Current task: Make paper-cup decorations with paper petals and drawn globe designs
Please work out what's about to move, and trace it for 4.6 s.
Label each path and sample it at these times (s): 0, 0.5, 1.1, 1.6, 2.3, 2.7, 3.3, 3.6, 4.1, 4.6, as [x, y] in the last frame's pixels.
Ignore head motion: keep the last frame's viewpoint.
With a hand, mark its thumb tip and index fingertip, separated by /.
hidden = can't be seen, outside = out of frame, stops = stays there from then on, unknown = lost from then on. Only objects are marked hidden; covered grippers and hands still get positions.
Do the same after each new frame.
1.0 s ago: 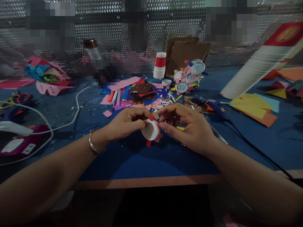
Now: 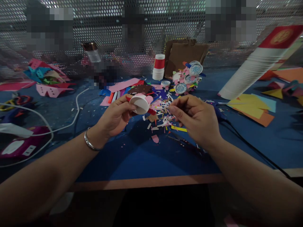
white paper cup base with pink and red petals: [140, 104] [124, 93] [149, 111] [155, 118] [153, 122] stops
left hand: [139, 108]/[135, 102] [129, 96]/[120, 94] [153, 118]/[141, 110] [159, 130]/[155, 114] [151, 113]/[143, 115] [152, 114]/[144, 115] [151, 116]/[144, 117] [151, 116]/[145, 116] [147, 113]/[147, 114] [147, 114]/[150, 108]
right hand: [167, 107]/[172, 110] [173, 100]/[178, 106] [164, 111]/[169, 103] [159, 125]/[164, 107] [158, 128]/[161, 111] [158, 128]/[162, 112] [159, 127]/[162, 112] [158, 128]/[162, 112] stops

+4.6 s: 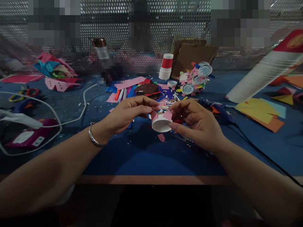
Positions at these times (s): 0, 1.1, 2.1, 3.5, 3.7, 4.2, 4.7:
white paper cup base with pink and red petals: [162, 121] [162, 130] [158, 113] [156, 111] [158, 112] [160, 114] [160, 121]
left hand: [156, 111]/[159, 106] [165, 134]/[166, 109] [161, 117]/[149, 92] [159, 114]/[148, 100] [162, 115]/[149, 100] [166, 120]/[153, 102] [159, 117]/[157, 107]
right hand: [167, 128]/[169, 111] [168, 122]/[170, 113] [190, 98]/[191, 106] [173, 109]/[176, 120] [165, 117]/[167, 121] [163, 121]/[171, 124] [163, 127]/[168, 127]

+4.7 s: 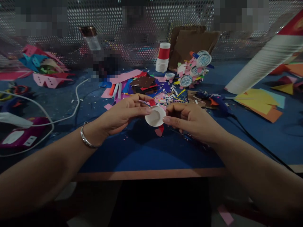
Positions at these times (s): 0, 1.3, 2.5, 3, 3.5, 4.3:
white paper cup base with pink and red petals: [156, 116] [155, 125] [154, 122] [157, 123] stops
blue pen: [206, 139] [206, 139] [206, 139] [204, 122] [187, 90] [165, 106]
left hand: [155, 111]/[153, 101] [152, 122]/[153, 114] [149, 122]/[150, 114] [150, 121]/[156, 121] [153, 124]/[158, 120] [156, 129]/[158, 120]
right hand: [158, 121]/[165, 121] [166, 118]/[167, 122] [212, 132]/[203, 135] [215, 129]/[207, 131] [193, 115]/[190, 109] [171, 120]/[166, 118]

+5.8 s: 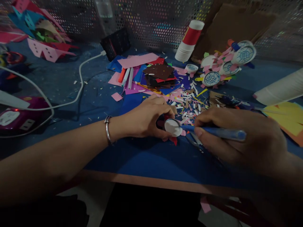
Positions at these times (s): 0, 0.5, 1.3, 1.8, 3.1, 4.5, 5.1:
blue pen: [212, 131] [203, 115] [213, 116] [210, 120] [212, 117] [221, 121] [221, 123]
right hand: [196, 126]/[197, 133] [187, 112]/[191, 121] [202, 110]/[200, 119] [199, 114]/[198, 122] [197, 113]/[197, 119] [203, 115]/[204, 122] [203, 118]/[206, 126]

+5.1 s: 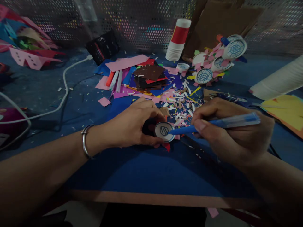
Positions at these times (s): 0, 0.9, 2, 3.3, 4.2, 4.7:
blue pen: [214, 125] [210, 127] [212, 126] [209, 128] [211, 122] [207, 123]
right hand: [194, 121]/[196, 130] [190, 123]/[191, 134] [193, 119]/[193, 128] [192, 122]/[192, 132] [193, 118]/[192, 126] [192, 120]/[190, 128]

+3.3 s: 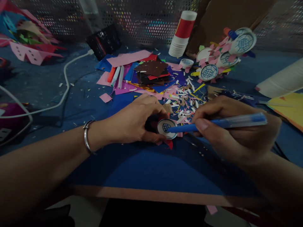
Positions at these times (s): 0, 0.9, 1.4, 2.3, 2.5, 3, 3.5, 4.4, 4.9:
blue pen: [216, 124] [218, 119] [214, 120] [221, 121] [222, 121] [228, 122] [226, 122] [222, 121] [209, 122]
right hand: [197, 119]/[197, 129] [198, 115]/[197, 122] [197, 116]/[195, 125] [200, 116]/[199, 125] [198, 116]/[197, 124] [202, 115]/[202, 123] [203, 117]/[203, 127] [200, 116]/[202, 128] [191, 118]/[192, 126]

